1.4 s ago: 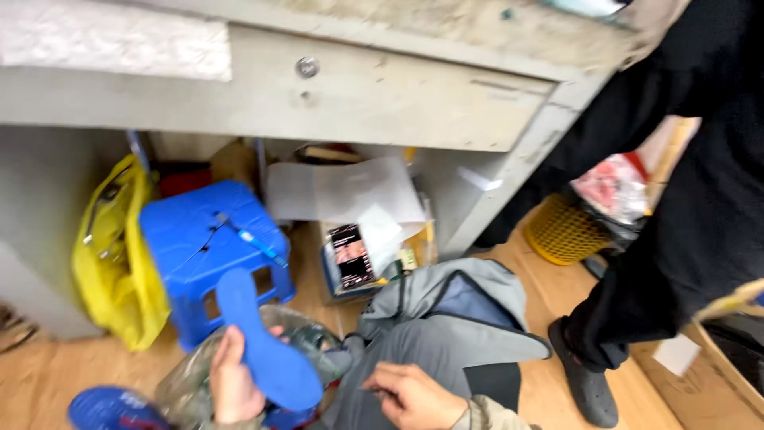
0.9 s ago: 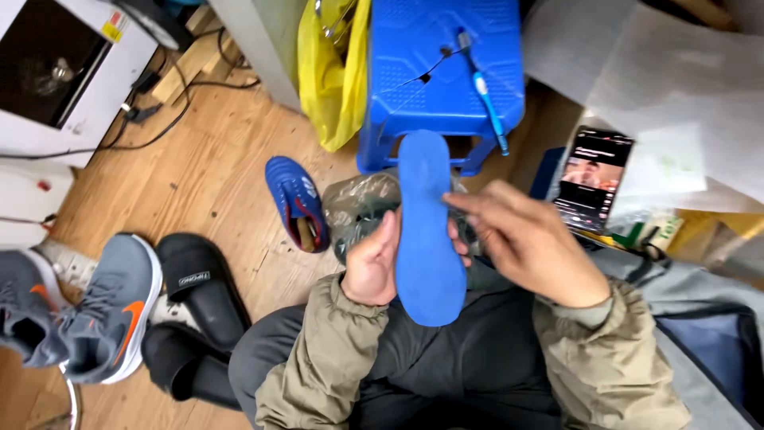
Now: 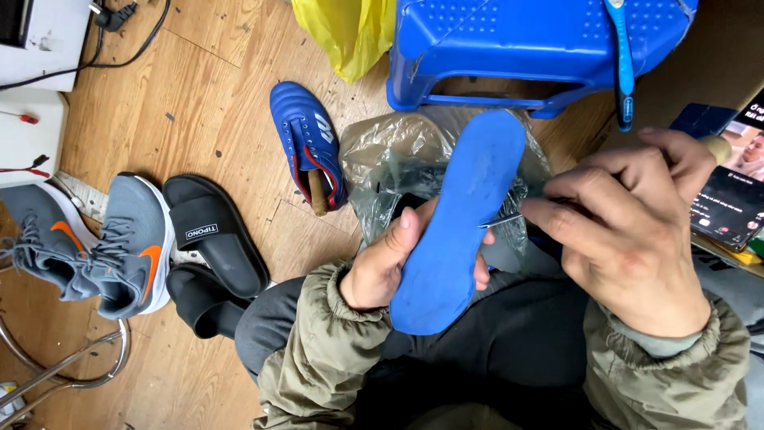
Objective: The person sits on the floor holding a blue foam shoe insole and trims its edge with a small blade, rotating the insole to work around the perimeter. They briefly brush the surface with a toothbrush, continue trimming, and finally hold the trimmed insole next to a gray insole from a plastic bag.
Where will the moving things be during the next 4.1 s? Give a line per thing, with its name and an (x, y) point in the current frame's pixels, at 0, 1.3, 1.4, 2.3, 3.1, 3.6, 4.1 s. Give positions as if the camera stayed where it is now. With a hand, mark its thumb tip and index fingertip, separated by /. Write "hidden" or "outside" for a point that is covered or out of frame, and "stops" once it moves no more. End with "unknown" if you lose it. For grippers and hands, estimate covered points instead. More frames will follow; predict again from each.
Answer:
blue foam insole: (460, 222) (455, 238) (457, 239) (477, 219) (482, 229) (472, 212) (466, 215)
small wooden-handled blade tool: (597, 188) (572, 167) (545, 194) (621, 164) (536, 188) (502, 212) (481, 201)
left hand: (404, 210)/(484, 199) (421, 200)/(484, 239) (421, 200)/(488, 226) (420, 209)/(502, 219) (491, 232)/(510, 216) (483, 215)/(493, 169) (480, 244)/(507, 168)
right hand: (555, 211)/(528, 208) (509, 233)/(497, 234) (506, 251)/(493, 247) (643, 151)/(645, 167) (519, 201)/(515, 198) (509, 219)/(514, 205) (490, 225)/(491, 202)

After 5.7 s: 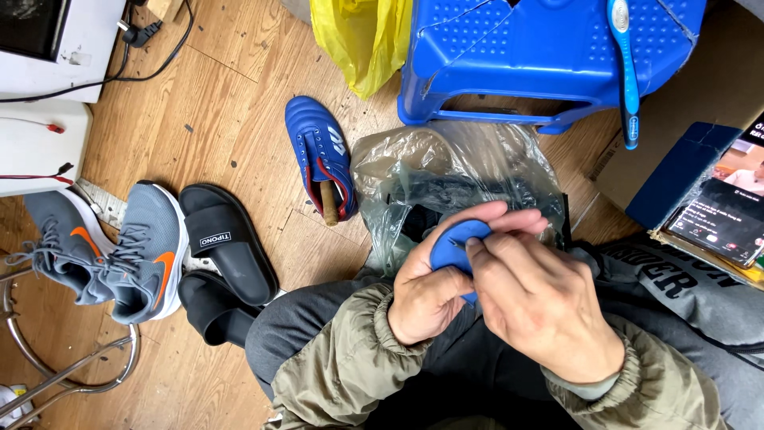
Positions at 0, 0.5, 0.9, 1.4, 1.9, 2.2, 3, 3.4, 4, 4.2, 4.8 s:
small wooden-handled blade tool: (461, 245) (463, 242) (463, 244) (472, 233) (464, 237) (467, 236) (461, 242) (460, 244) (470, 238) (460, 248) (460, 244)

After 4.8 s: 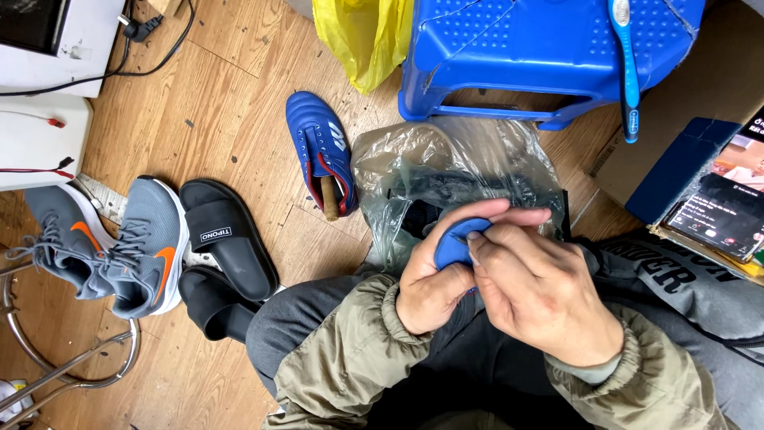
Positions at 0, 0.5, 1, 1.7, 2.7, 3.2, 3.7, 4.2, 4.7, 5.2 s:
blue foam insole: (454, 246) (471, 240) (483, 243) (493, 242) (489, 240) (488, 236) (486, 233) (488, 227) stops
small wooden-handled blade tool: (462, 238) (482, 224) (504, 222) (496, 239) (498, 230) (490, 235) (488, 236) (492, 227) (488, 228) (484, 231)
left hand: (472, 277)/(505, 202) (451, 230)/(473, 209) (466, 232)/(469, 207) (468, 250)/(496, 221) (467, 249)/(486, 216) (466, 245)/(482, 214) (465, 244)/(481, 210) (467, 243)/(479, 208) stops
right hand: (479, 259)/(476, 241) (489, 243)/(493, 231) (504, 231)/(514, 225) (517, 266)/(515, 256) (503, 245)/(511, 240) (500, 244)/(508, 242) (499, 244)/(507, 242) (497, 240)/(504, 234) (497, 236)/(504, 233) (497, 244)/(500, 234)

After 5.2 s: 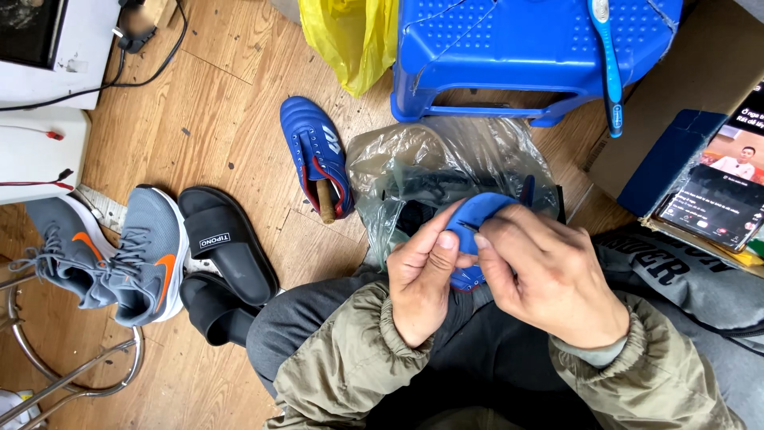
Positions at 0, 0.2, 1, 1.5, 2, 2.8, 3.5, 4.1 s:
blue foam insole: (475, 217) (475, 216) (475, 212) (475, 206) (477, 208) (482, 204) (493, 194) (488, 199)
small wooden-handled blade tool: (470, 226) (475, 221) (481, 216) (467, 225) (484, 208) (492, 198) (478, 211) (492, 201)
right hand: (484, 239)/(486, 229) (482, 233)/(489, 228) (483, 224)/(490, 221) (481, 234)/(484, 230) (490, 216)/(499, 216) (495, 210)/(500, 214) (489, 217)/(494, 221) (500, 208)/(509, 211)

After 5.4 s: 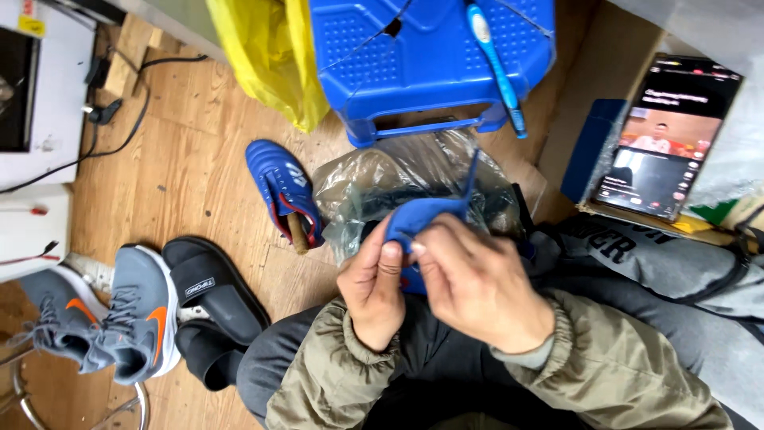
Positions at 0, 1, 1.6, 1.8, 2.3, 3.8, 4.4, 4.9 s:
blue foam insole: (420, 216) (420, 256) (463, 321) (475, 396) outside (364, 271) (355, 281) (348, 283)
blue and white toothbrush: (483, 38) (483, 38) (557, 277) (592, 357) outside (437, 244) (425, 246) (436, 217)
small wooden-handled blade tool: (408, 236) hidden (577, 370) outside hidden hidden hidden hidden
left hand: (396, 245)/(399, 213) (379, 231)/(400, 220) (446, 252)/(497, 289) (428, 303)/(505, 316) outside (269, 223)/(382, 195) (257, 261)/(363, 197) (254, 286)/(353, 198)
right hand: (424, 242)/(432, 244) (495, 128)/(553, 98) (570, 294)/(548, 283) (586, 369)/(564, 353) outside (473, 220)/(471, 206) (459, 229)/(459, 217) (454, 217)/(452, 208)

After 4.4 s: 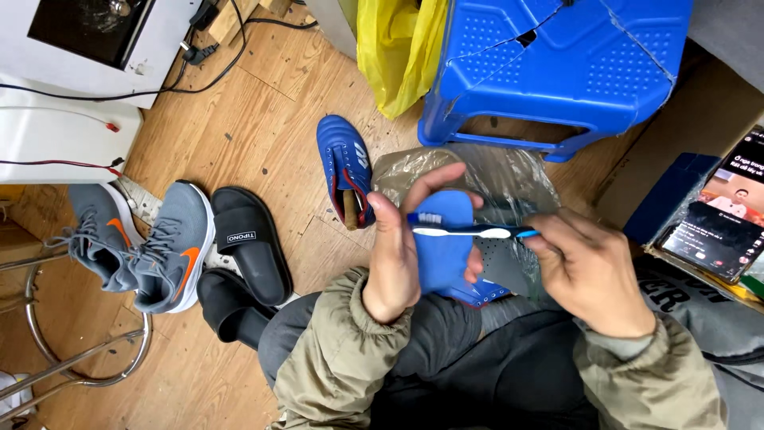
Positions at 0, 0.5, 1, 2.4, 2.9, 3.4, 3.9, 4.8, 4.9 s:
blue foam insole: (443, 244) (436, 244) (432, 238) (384, 179) (441, 216) (436, 202) (452, 217) (459, 238) (458, 237)
blue and white toothbrush: (504, 233) (523, 208) (521, 197) (515, 192) (588, 175) (611, 78) (594, 39) (603, 56) (603, 56)
small wooden-handled blade tool: hidden hidden hidden hidden (547, 275) (650, 132) (668, 101) (536, 226) (514, 238)
left hand: (367, 198)/(461, 171) (357, 221)/(451, 169) (361, 229)/(446, 169) (256, 190)/(271, 130) (315, 198)/(334, 135) (451, 208)/(450, 175) (466, 223)/(464, 187) (481, 244)/(484, 219) (482, 243)/(480, 218)
right hand: (539, 226)/(540, 215) (537, 213)/(535, 205) (533, 205)/(530, 195) (517, 208)/(515, 211) (577, 207)/(543, 218) (630, 118)/(643, 122) (600, 106)/(650, 76) (537, 239)/(549, 228) (519, 249)/(531, 240)

